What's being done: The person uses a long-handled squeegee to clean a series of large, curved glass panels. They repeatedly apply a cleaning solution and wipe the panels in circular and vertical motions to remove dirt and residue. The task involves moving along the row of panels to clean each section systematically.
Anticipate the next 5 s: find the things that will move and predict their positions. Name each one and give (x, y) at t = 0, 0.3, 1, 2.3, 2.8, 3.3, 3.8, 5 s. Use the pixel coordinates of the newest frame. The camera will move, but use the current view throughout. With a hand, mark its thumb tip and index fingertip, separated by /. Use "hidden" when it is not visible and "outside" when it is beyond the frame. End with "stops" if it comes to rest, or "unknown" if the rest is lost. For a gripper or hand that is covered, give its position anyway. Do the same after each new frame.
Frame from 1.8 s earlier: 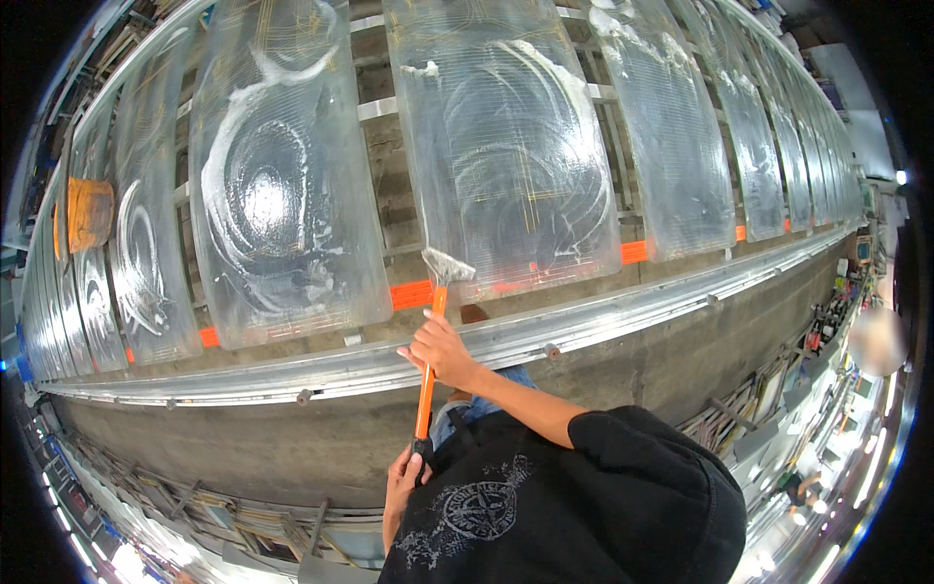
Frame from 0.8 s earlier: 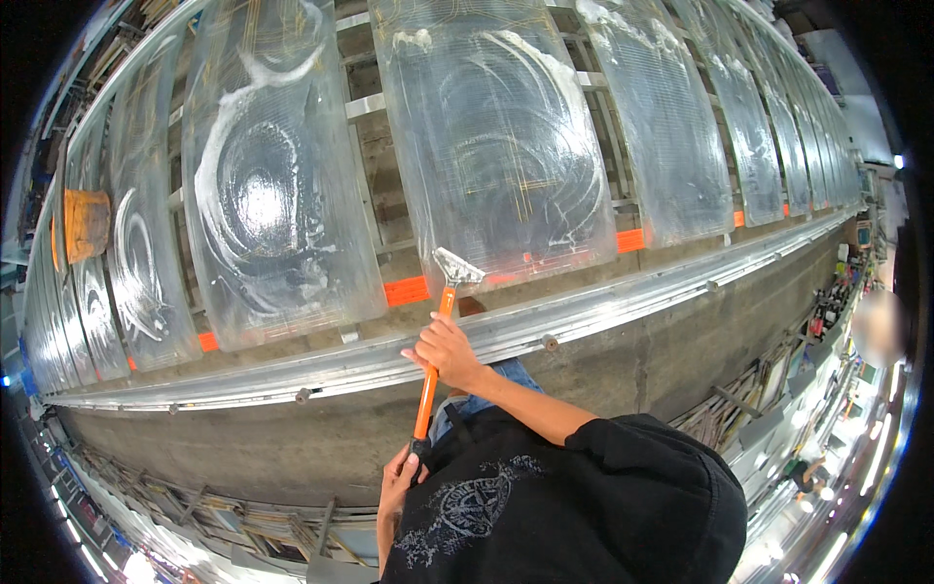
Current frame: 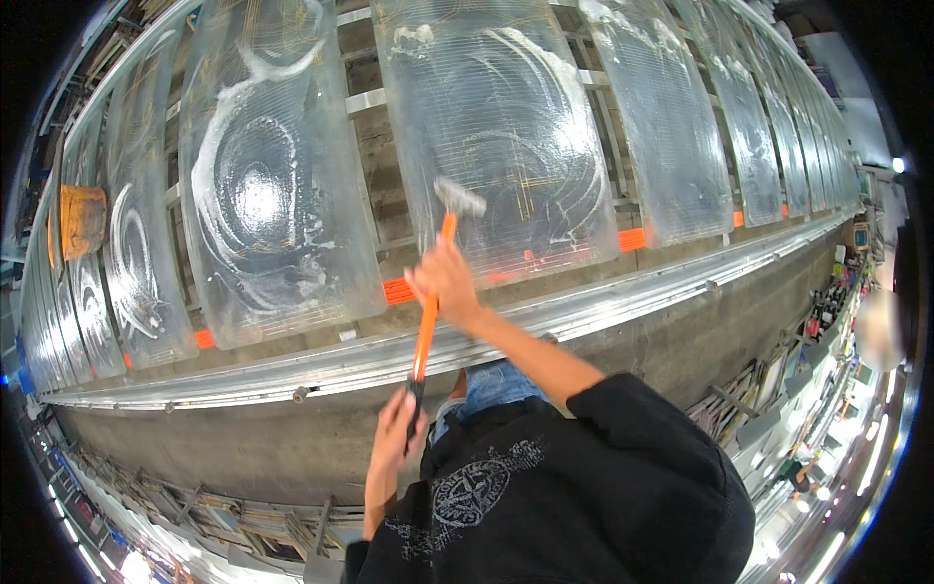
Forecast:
orange long-handled scraper squeegee: (430, 310) (430, 339) (441, 330) (448, 337) (433, 192) (454, 321) (471, 188) (455, 333)
left hand: (410, 396)/(420, 400) (416, 428)/(426, 423) (417, 416)/(426, 414) (424, 421)/(433, 416) (416, 274)/(430, 282) (425, 403)/(433, 395) (442, 268)/(449, 277) (424, 415)/(431, 409)
right hand: (407, 274)/(430, 286) (403, 313)/(427, 319) (419, 301)/(434, 307) (428, 311)/(442, 316) (409, 155)/(432, 165) (439, 289)/(451, 295) (453, 149)/(475, 163) (439, 299)/(455, 306)

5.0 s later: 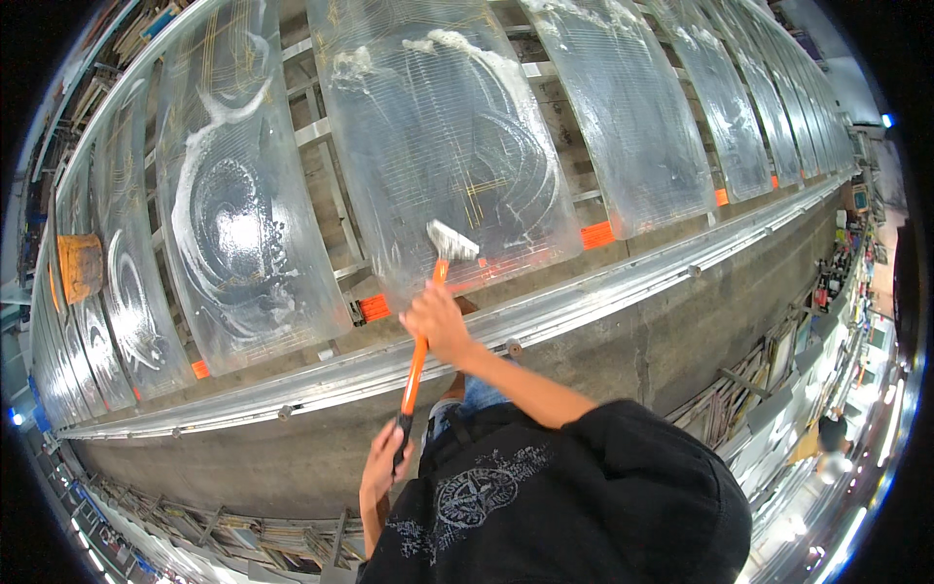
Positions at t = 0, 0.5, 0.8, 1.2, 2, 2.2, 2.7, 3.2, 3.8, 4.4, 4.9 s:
orange long-handled scraper squeegee: (422, 346) (411, 194) (416, 245) (439, 368) (439, 348) (445, 368) (446, 148) (461, 388) (489, 160) (538, 355) (507, 228)
left hand: (398, 428)/(407, 421) (394, 275)/(405, 281) (393, 333)/(402, 331) (419, 446)/(425, 431) (417, 432)/(425, 425) (425, 449)/(432, 438) (431, 212)/(444, 216) (449, 431)/(458, 418) (512, 228)/(520, 232) (547, 432)/(548, 417) (532, 312)/(537, 310)
right hand: (402, 315)/(418, 320) (393, 161)/(412, 166) (396, 209)/(415, 215) (421, 340)/(437, 344) (419, 318)/(435, 321) (424, 343)/(440, 345) (427, 123)/(411, 110) (454, 337)/(476, 334) (454, 139)/(476, 137) (514, 356)/(530, 336) (467, 217)/(498, 202)

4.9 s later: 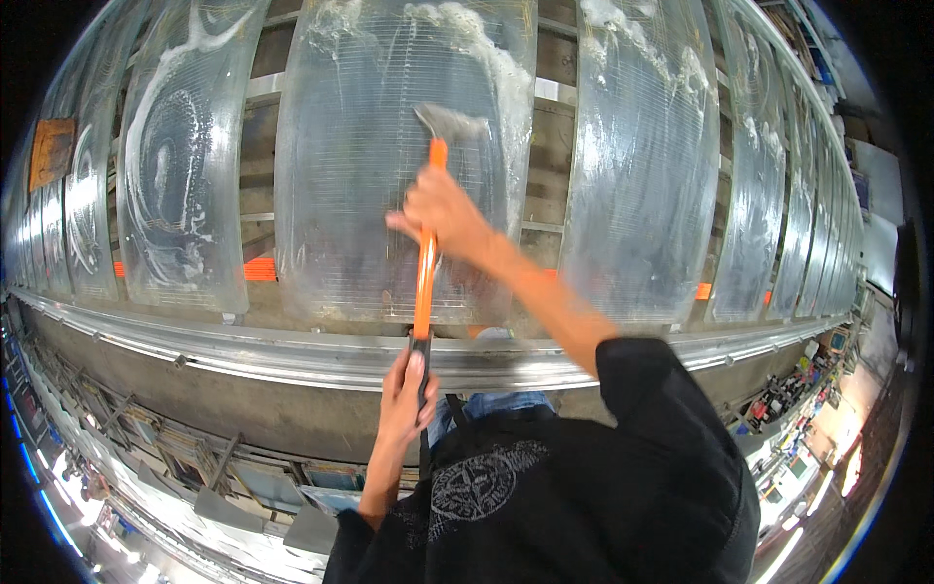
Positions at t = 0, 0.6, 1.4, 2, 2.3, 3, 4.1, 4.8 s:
orange long-handled scraper squeegee: (428, 260) (344, 370) (374, 334) (408, 237) (441, 132) (431, 253) (458, 190) (443, 394)
left hand: (417, 362)/(430, 356) (318, 450)/(325, 441) (352, 424)/(364, 413) (391, 336)/(406, 327) (425, 216)/(443, 221) (413, 353)/(423, 348) (435, 279)/(447, 289) (422, 467)/(427, 450)
right hand: (389, 232)/(429, 227) (335, 372)/(350, 360) (354, 301)/(373, 304) (378, 188)/(408, 201) (414, 83)/(447, 93) (411, 190)/(435, 211) (435, 128)/(464, 143) (424, 364)/(441, 366)

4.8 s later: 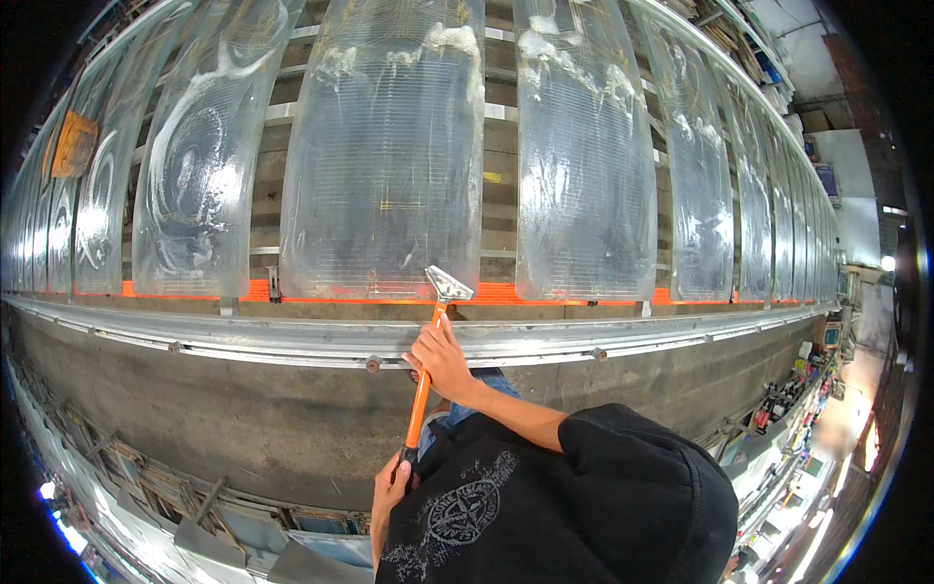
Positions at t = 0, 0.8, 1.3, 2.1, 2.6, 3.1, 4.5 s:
orange long-handled scraper squeegee: (425, 383) (404, 268) (341, 308) (341, 273) (162, 341) (128, 320) (137, 282)
left hand: (406, 459)/(412, 446) (387, 352)/(399, 347) (318, 389)/(332, 382) (321, 365)/(335, 358) (204, 423)/(206, 407) (149, 395)/(156, 384) (123, 359)/(132, 351)
right hand: (406, 352)/(422, 353) (380, 250)/(406, 241) (312, 328)/(332, 330) (337, 284)/(326, 255) (268, 269)/(275, 229) (167, 292)/(162, 263) (189, 244)/(201, 220)

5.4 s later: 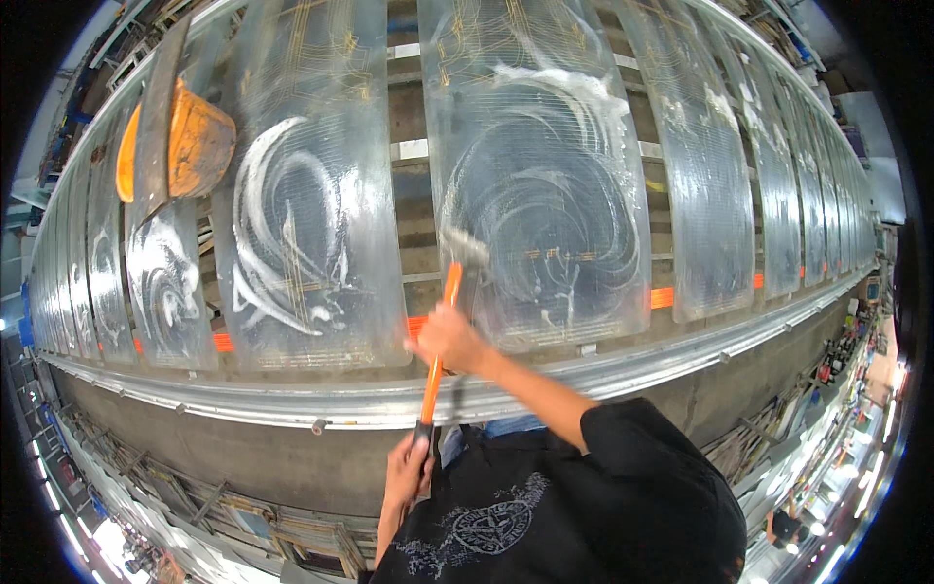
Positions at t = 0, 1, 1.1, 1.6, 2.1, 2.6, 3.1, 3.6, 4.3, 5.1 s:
orange long-handled scraper squeegee: (438, 353) (441, 335) (435, 276) (442, 392) (477, 224) (456, 389) (517, 227) (487, 378) (508, 226) (518, 333)
left hand: (425, 440)/(434, 443) (428, 427)/(435, 428) (427, 362)/(436, 368) (419, 465)/(424, 468) (459, 302)/(467, 314) (430, 466)/(435, 462) (495, 308)/(499, 321) (463, 458)/(469, 451) (493, 304)/(503, 315) (493, 417)/(494, 409)
right hand: (407, 346)/(431, 348) (408, 325)/(438, 332) (407, 252)/(439, 262) (419, 381)/(436, 386) (450, 197)/(475, 212) (431, 378)/(454, 384) (486, 203)/(513, 218) (461, 364)/(488, 371) (475, 204)/(502, 214) (492, 323)/(509, 326)

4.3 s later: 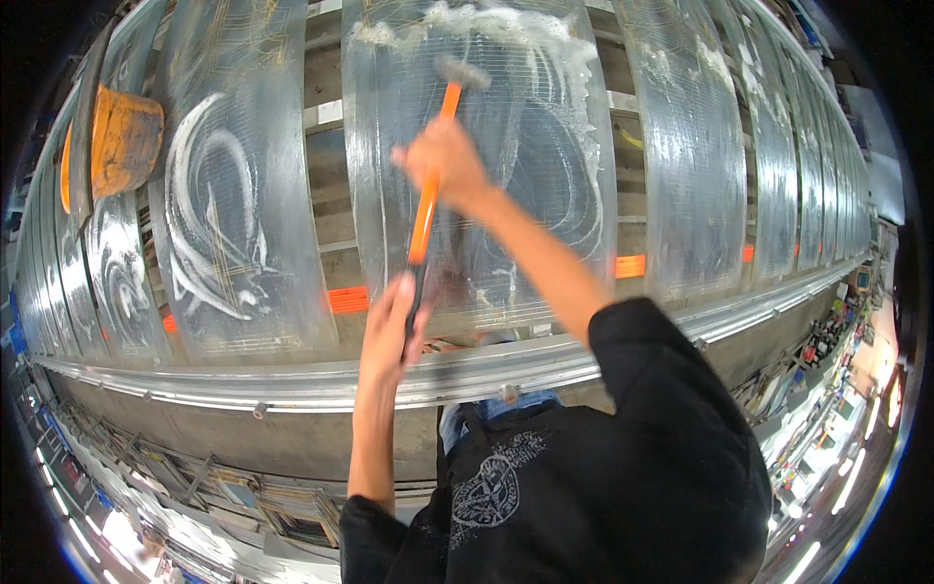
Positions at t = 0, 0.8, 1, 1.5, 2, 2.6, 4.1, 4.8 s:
orange long-handled scraper squeegee: (429, 193) (451, 312) (493, 170) (451, 379) (470, 196) (475, 299) (504, 257) (517, 300)
left hand: (407, 286)/(424, 298) (422, 407)/(428, 395) (474, 267)/(481, 279) (436, 462)/(442, 447) (450, 302)/(461, 308) (446, 394)/(452, 382) (489, 355)/(497, 355) (510, 396)/(511, 383)
right hand: (393, 169)/(426, 179) (421, 302)/(442, 305) (450, 147)/(484, 158) (424, 371)/(448, 368) (434, 173)/(468, 185) (442, 285)/(469, 290) (469, 236)/(497, 241) (487, 281)/(512, 289)

